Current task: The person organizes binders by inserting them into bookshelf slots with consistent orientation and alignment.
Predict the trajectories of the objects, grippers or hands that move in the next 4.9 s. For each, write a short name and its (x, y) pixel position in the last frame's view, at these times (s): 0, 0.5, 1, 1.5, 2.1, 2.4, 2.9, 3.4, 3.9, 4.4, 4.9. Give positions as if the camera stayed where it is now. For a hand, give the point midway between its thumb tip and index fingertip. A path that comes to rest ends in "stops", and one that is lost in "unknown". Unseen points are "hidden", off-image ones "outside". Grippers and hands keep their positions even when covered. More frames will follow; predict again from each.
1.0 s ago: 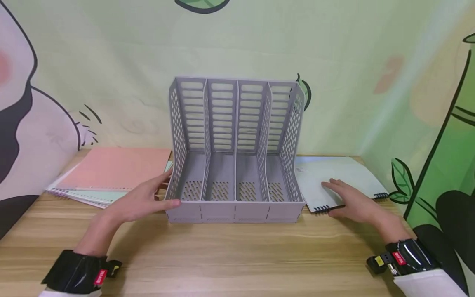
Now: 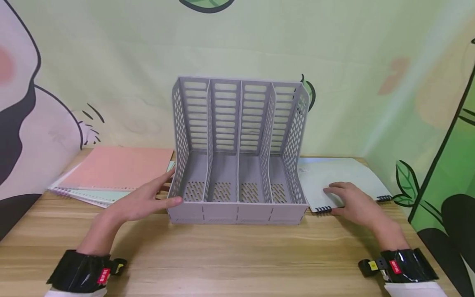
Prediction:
pale green spiral notebook: (340, 179) (340, 179) (340, 179) (340, 177) (339, 175) (339, 174) (341, 173) (341, 172) (339, 171) stops
right hand: (318, 197) (317, 198) (318, 197) (319, 193) (316, 190) (316, 187) (319, 184) (320, 183) (322, 180) stops

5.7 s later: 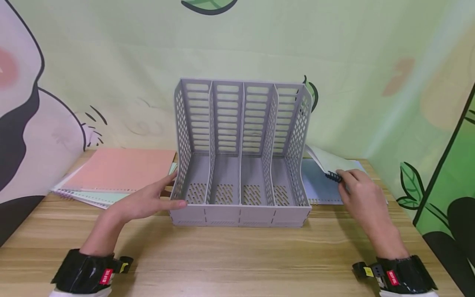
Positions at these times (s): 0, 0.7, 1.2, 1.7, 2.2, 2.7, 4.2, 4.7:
pale green spiral notebook: (338, 166) (335, 160) (334, 153) (335, 151) (337, 152) (339, 152) (345, 151) (348, 152)
right hand: (329, 175) (333, 171) (338, 168) (342, 165) (346, 163) (348, 161) (355, 155) (356, 155)

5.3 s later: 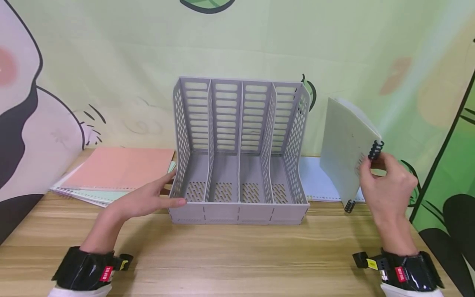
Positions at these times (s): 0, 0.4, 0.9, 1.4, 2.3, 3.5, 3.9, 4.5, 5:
pale green spiral notebook: (347, 151) (349, 150) (351, 150) (352, 151) (352, 151) (354, 152) (354, 153) (358, 152) (360, 148)
right hand: (356, 155) (358, 158) (358, 160) (358, 162) (362, 160) (365, 163) (366, 160) (369, 157) (372, 156)

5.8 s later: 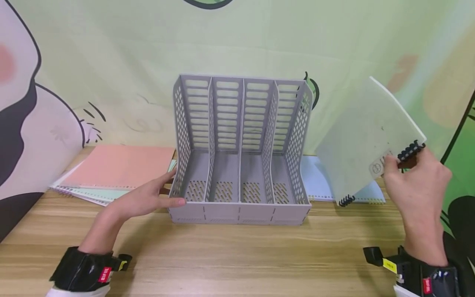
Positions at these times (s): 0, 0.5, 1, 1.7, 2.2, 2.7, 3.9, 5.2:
pale green spiral notebook: (365, 141) (365, 138) (367, 137) (370, 133) (373, 131) (380, 133) (389, 134) (356, 127)
right hand: (381, 149) (382, 145) (385, 145) (389, 142) (390, 143) (399, 145) (423, 146) (381, 143)

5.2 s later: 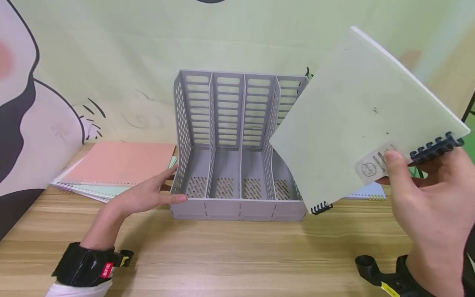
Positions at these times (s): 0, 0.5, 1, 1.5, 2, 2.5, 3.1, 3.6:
pale green spiral notebook: (359, 124) (336, 117) (318, 109) (300, 100) (299, 101) (293, 96) (279, 103) (272, 108)
right hand: (384, 140) (359, 130) (336, 116) (318, 108) (314, 103) (305, 97) (293, 99) (284, 104)

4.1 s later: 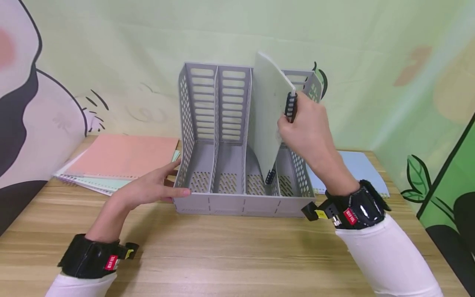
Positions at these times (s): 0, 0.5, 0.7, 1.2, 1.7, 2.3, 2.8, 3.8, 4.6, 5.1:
pale green spiral notebook: (269, 116) (267, 124) (266, 126) (264, 129) (265, 131) (266, 132) (267, 132) (271, 131) stops
right hand: (281, 117) (279, 125) (277, 126) (274, 130) (276, 132) (276, 134) (275, 133) (281, 129) (281, 132) (279, 139)

